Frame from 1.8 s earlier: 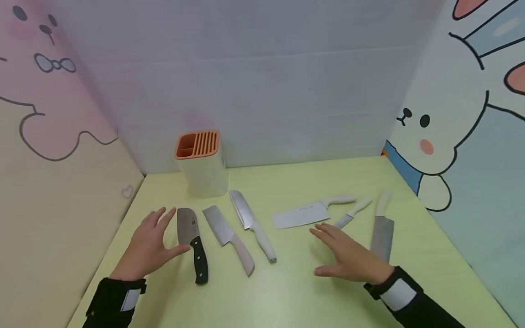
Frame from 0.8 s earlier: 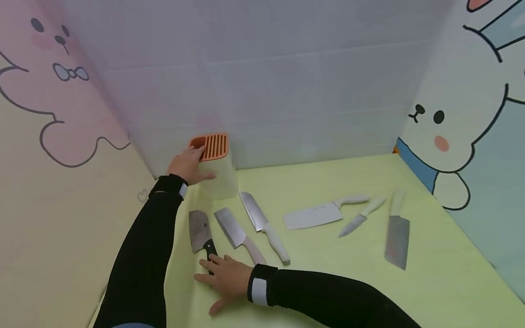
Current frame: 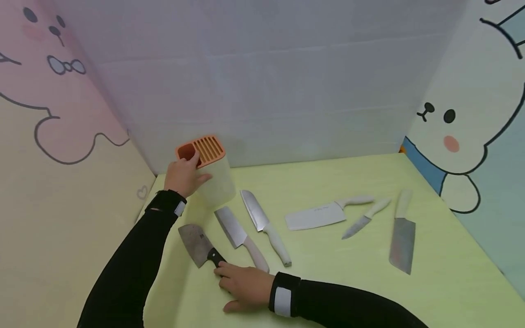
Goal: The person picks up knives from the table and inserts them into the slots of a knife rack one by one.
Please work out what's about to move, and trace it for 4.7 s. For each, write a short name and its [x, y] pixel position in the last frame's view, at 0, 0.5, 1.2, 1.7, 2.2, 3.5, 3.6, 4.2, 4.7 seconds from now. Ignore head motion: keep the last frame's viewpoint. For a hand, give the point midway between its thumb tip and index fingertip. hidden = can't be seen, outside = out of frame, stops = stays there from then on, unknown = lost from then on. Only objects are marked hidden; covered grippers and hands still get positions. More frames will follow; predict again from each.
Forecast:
black-handled cleaver: [210, 253] [212, 257] [212, 257] [216, 260] [225, 265] [251, 246] [251, 245] [253, 237] [277, 198]
right hand: [224, 300] [222, 291] [224, 274] [231, 279] [248, 284] [276, 242] [275, 241] [276, 222] [301, 178]

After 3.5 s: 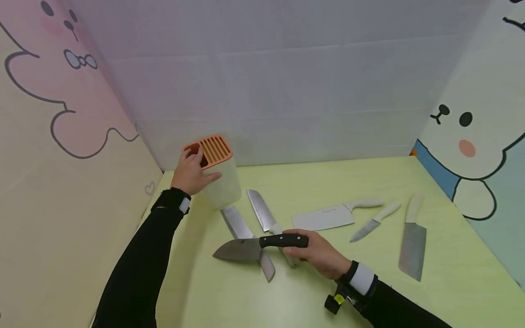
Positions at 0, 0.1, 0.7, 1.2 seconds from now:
black-handled cleaver: [258, 245] [257, 244] [259, 236] [285, 197]
right hand: [283, 242] [281, 241] [283, 222] [310, 178]

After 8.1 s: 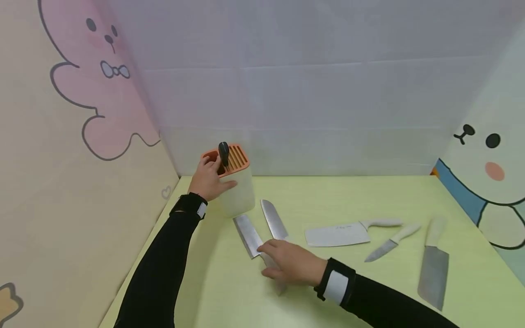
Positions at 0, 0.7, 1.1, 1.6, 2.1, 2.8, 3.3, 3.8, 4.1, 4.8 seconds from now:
white knife rack with orange slotted top: [234, 182] [232, 182] [232, 183] [232, 187] [235, 194] [237, 208] stops
steel cleaver with pale pink handle: [256, 248] [259, 253] [263, 262] [270, 275] [280, 284] [300, 292] [305, 285] [302, 276] [302, 273] [327, 233]
left hand: [227, 170] [227, 170] [227, 171] [227, 176] [229, 186] [232, 208] stops
right hand: [259, 261] [268, 286] [277, 297] [289, 306] [306, 310] [328, 303] [329, 286] [325, 272] [323, 266] [352, 222]

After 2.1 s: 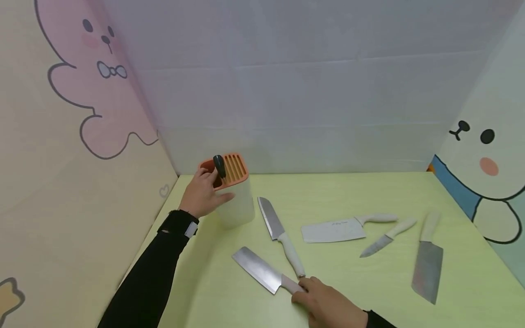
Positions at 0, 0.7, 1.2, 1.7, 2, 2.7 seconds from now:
white knife rack with orange slotted top: [232, 191] [234, 205] stops
steel cleaver with pale pink handle: [276, 280] [296, 288] [301, 280] [298, 272] [298, 268] [322, 229]
left hand: [226, 184] [229, 205] stops
right hand: [302, 305] [324, 297] [325, 281] [321, 267] [318, 261] [346, 217]

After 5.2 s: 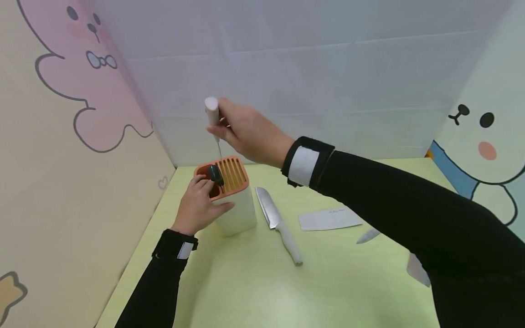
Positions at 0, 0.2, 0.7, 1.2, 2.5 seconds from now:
steel cleaver with pale pink handle: [216, 130] [216, 132] [217, 143] [219, 150] [224, 160]
right hand: [210, 126] [211, 130] [213, 143] [218, 154] [224, 166]

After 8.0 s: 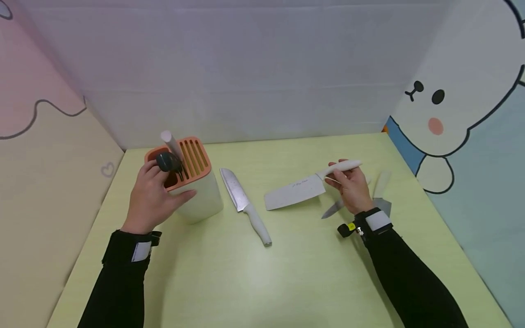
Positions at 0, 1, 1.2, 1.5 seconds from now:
white cleaver with white handle: [311, 185] [305, 180] [301, 178] [294, 175]
right hand: [336, 166] [328, 155] [319, 151] [307, 151]

